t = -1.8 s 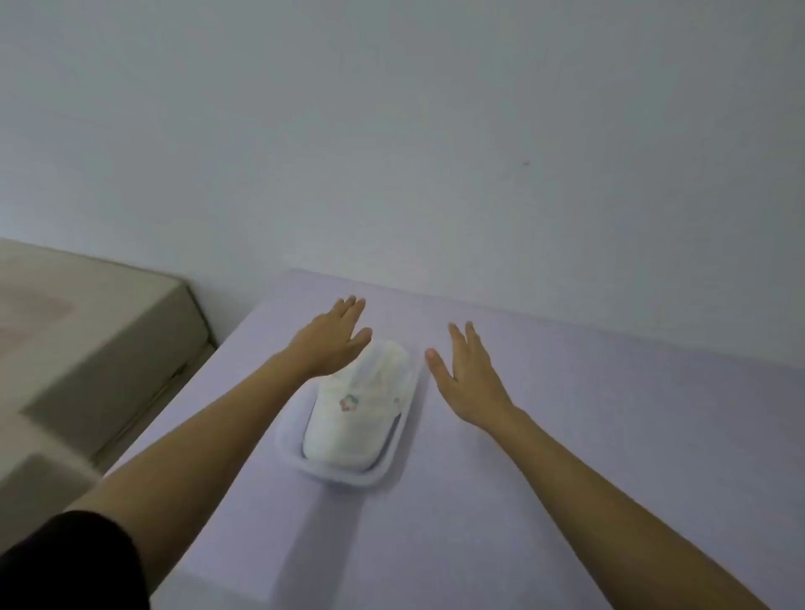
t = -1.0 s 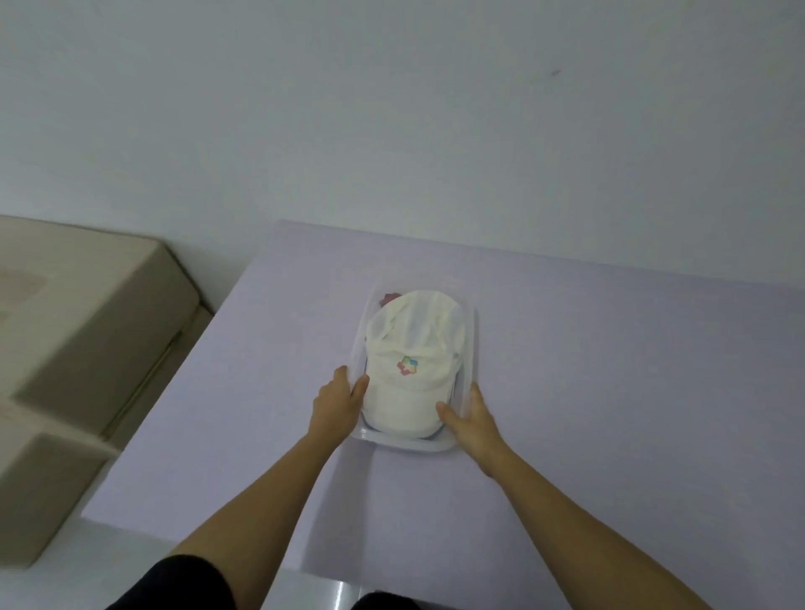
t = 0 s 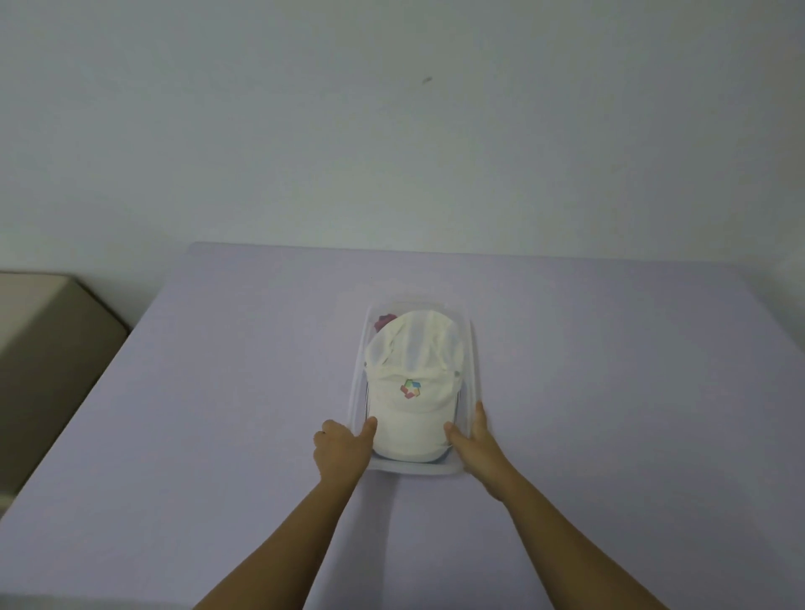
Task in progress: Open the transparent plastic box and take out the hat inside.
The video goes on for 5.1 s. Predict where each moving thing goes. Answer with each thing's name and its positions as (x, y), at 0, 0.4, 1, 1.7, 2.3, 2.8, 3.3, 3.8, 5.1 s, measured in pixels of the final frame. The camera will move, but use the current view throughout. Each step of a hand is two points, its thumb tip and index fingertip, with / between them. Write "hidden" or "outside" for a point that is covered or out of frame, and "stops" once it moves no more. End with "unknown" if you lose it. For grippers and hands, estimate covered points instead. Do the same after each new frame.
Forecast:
transparent plastic lid: (414, 385) (412, 385) (412, 383) (297, 346) (308, 383) stops
white cap with colorful logo: (413, 385) (413, 385) (413, 385) (413, 385) (413, 385) (413, 385) (411, 381) (410, 373) (523, 323)
left hand: (372, 418)/(340, 434) (368, 420)/(349, 442) (368, 420)/(348, 435) (247, 392)/(235, 379) (254, 416)/(243, 404) (266, 432)/(242, 410) (368, 398)/(349, 374) (362, 400)/(347, 373) (358, 396)/(347, 377)
right hand: (444, 421)/(478, 399) (445, 422)/(477, 401) (443, 416)/(471, 396) (454, 456)/(475, 407) (455, 461)/(476, 406) (446, 429)/(433, 377) (416, 451)/(406, 387) (428, 452)/(405, 382) (550, 373)/(520, 332)

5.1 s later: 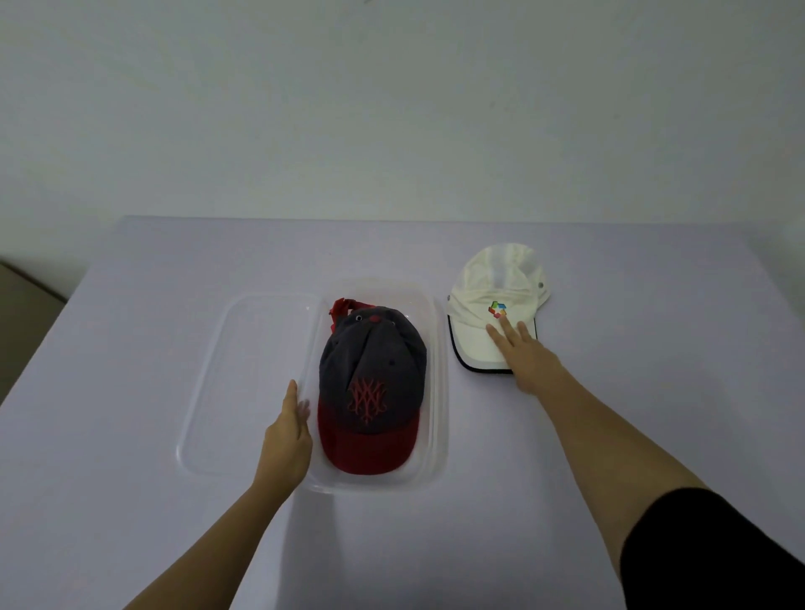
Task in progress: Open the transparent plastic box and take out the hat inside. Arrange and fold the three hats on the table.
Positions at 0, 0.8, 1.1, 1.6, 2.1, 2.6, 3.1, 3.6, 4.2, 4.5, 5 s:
dark gray cap with maroon brim: (371, 387) (369, 383) (365, 381) (384, 324) (581, 323) (534, 429) (530, 420) stops
red cap with black patch: (345, 309) (345, 309) (345, 309) (345, 309) (345, 309) (345, 309) (345, 309) (374, 386) (372, 389) (370, 391) (447, 316)
left hand: (300, 405)/(290, 380) (301, 405)/(287, 379) (299, 406)/(286, 378) (296, 381)/(288, 355) (448, 409)/(427, 372) (435, 423)/(426, 371) (412, 382)/(405, 363) (391, 405)/(327, 375) (395, 392)/(352, 364) (381, 384)/(350, 369) (481, 314)/(469, 300)
right hand: (524, 365)/(493, 319) (382, 458)/(354, 379) (386, 452)/(359, 379) (434, 396)/(410, 339) (623, 416)/(628, 365) (581, 513)/(546, 462) (504, 476)/(493, 435) (424, 448)/(438, 384) (422, 449)/(438, 385) (407, 427)/(445, 382) (507, 367)/(512, 340)

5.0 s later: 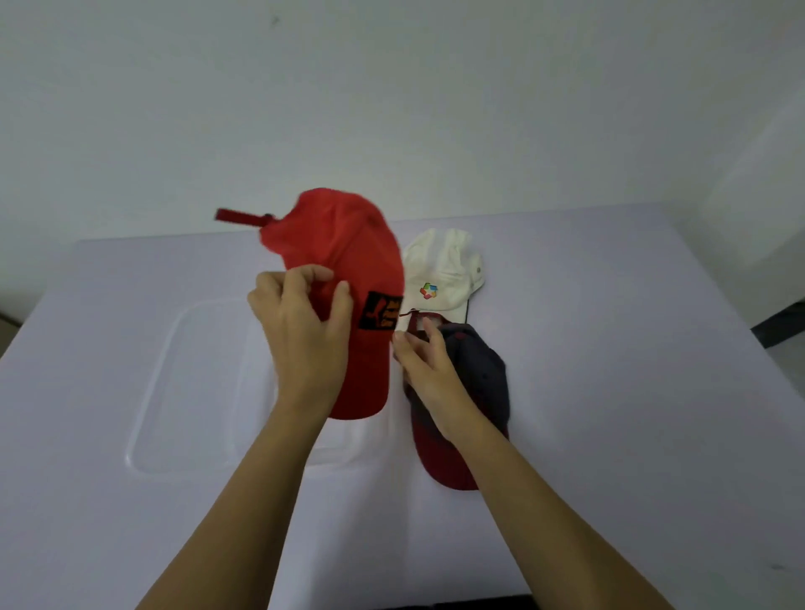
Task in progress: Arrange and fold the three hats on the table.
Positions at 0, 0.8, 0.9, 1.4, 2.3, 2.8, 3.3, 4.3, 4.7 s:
dark gray cap with maroon brim: (460, 397) (460, 397) (460, 397) (462, 397) (458, 379) (455, 351) (458, 334) (466, 336) (469, 336)
red cap with black patch: (345, 296) (572, 353) (564, 346) stops
left hand: (352, 285)/(342, 274) (550, 345)/(523, 325) (542, 345)/(520, 322) (465, 424)/(451, 381) (450, 439)/(458, 380) (470, 393)/(459, 357) (427, 401)/(424, 341) (450, 389)/(456, 332) (458, 385)/(454, 339)
right hand: (395, 334)/(417, 315) (578, 393)/(606, 370) (574, 389)/(608, 365) (524, 469)/(499, 402) (486, 444)/(500, 381) (473, 391)/(487, 346) (499, 388)/(499, 322) (497, 396)/(516, 332) (493, 384)/(508, 331)

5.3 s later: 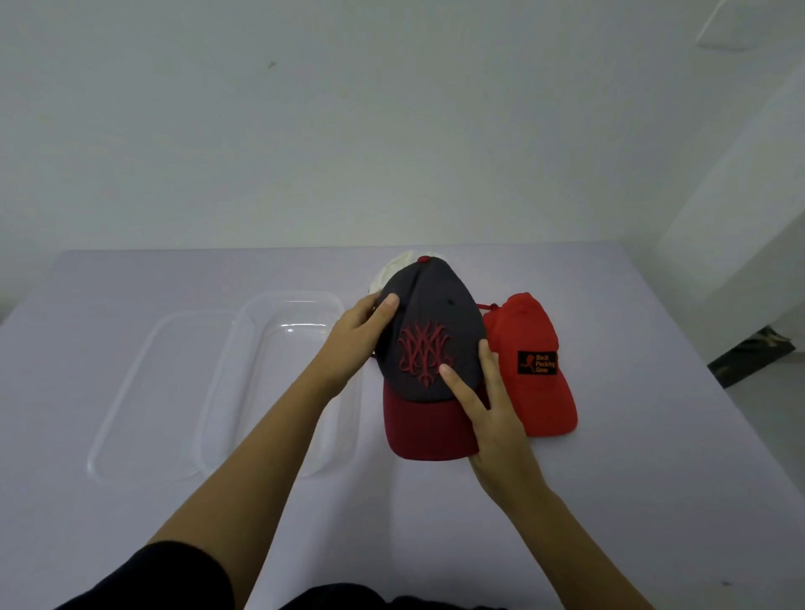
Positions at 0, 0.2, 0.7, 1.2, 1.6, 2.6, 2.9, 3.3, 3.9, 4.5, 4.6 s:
dark gray cap with maroon brim: (429, 356) (413, 373) (426, 381) (420, 422) (415, 430) stops
red cap with black patch: (530, 363) (530, 363) (530, 363) (530, 363) (530, 363) (530, 363) (530, 363) (524, 363) (525, 364) (535, 348) (529, 349)
left hand: (396, 295)/(405, 289) (388, 299)/(404, 308) (404, 293)/(428, 309) (420, 382)/(423, 375) (418, 391)/(399, 378) (386, 382)/(380, 394) (396, 348)/(404, 354) (508, 418)/(492, 388) (528, 438)/(521, 384) (538, 394)/(512, 349) (533, 401)/(505, 352)
right hand: (448, 414)/(445, 358) (453, 441)/(433, 375) (449, 356)/(436, 326) (442, 404)/(434, 385) (434, 410)/(437, 390) (424, 394)/(435, 398) (499, 363)/(498, 346) (551, 435)/(561, 393) (557, 412)/(573, 377) (545, 386)/(556, 353) (540, 390)/(553, 355)

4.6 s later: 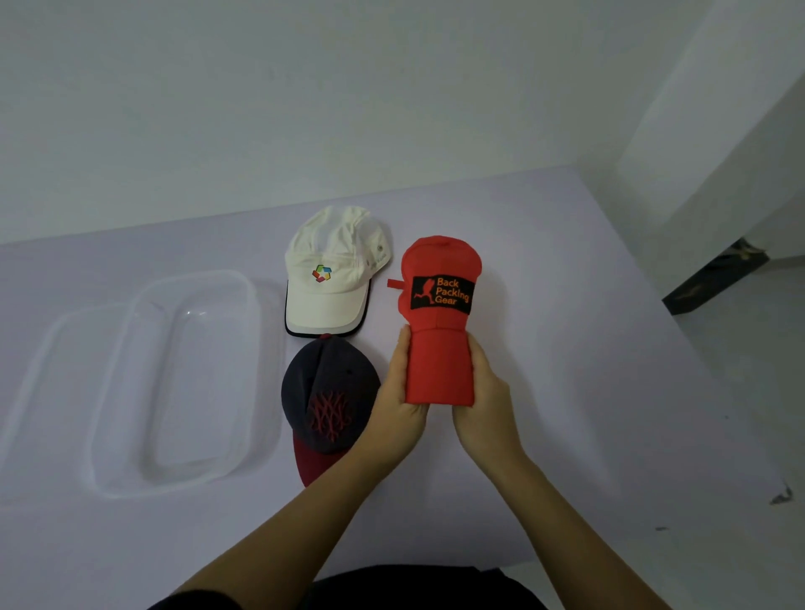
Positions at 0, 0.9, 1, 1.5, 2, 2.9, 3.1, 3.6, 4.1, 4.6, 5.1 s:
red cap with black patch: (439, 314) (411, 300) (412, 300) (413, 326) (387, 352) (440, 385) (432, 374) (430, 371) (417, 374) (458, 409) (464, 407)
left hand: (435, 377)/(406, 323) (396, 362)/(365, 310) (398, 365)/(363, 306) (364, 281)/(375, 272) (371, 281)/(381, 303) (410, 303)/(424, 296) (391, 290)/(409, 283) (386, 282)/(406, 281) (409, 306)/(420, 307) (453, 356)/(447, 360) (430, 337)/(411, 334)
right hand: (440, 366)/(456, 322) (404, 360)/(443, 302) (411, 362)/(450, 297) (434, 402)/(426, 349) (450, 387)/(473, 319) (445, 314)/(452, 316) (490, 300)/(484, 338) (515, 291)/(490, 332) (469, 327)/(461, 347) (495, 358)/(486, 368) (498, 334)/(494, 352)

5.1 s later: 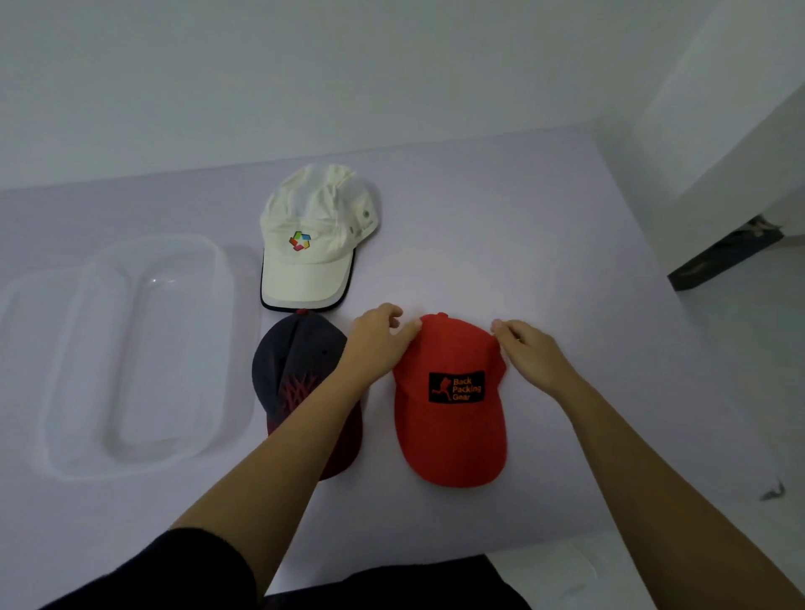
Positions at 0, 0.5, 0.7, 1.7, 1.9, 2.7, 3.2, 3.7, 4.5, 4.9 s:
white cap with colorful logo: (311, 236) (311, 236) (311, 236) (311, 236) (311, 236) (311, 236) (311, 236) (298, 224) (267, 182) (259, 167)
red cap with black patch: (450, 396) (452, 387) (449, 384) (442, 390) (441, 389) (436, 385) (424, 400) stops
left hand: (416, 321)/(397, 315) (409, 334)/(418, 351) (411, 329)/(422, 346) (408, 322)/(414, 333) (403, 321)/(408, 329) (399, 316)/(394, 316) (297, 248)/(305, 239) (267, 301)/(277, 251) (261, 267)/(261, 229) (253, 229)/(233, 172)
right hand: (492, 320)/(486, 338) (458, 312)/(464, 324) (458, 311)/(468, 324) (475, 325)/(478, 351) (471, 323)/(474, 345) (460, 310)/(464, 317) (364, 257)/(359, 239) (329, 298)/(325, 238) (305, 231)/(311, 180) (267, 222)/(279, 179)

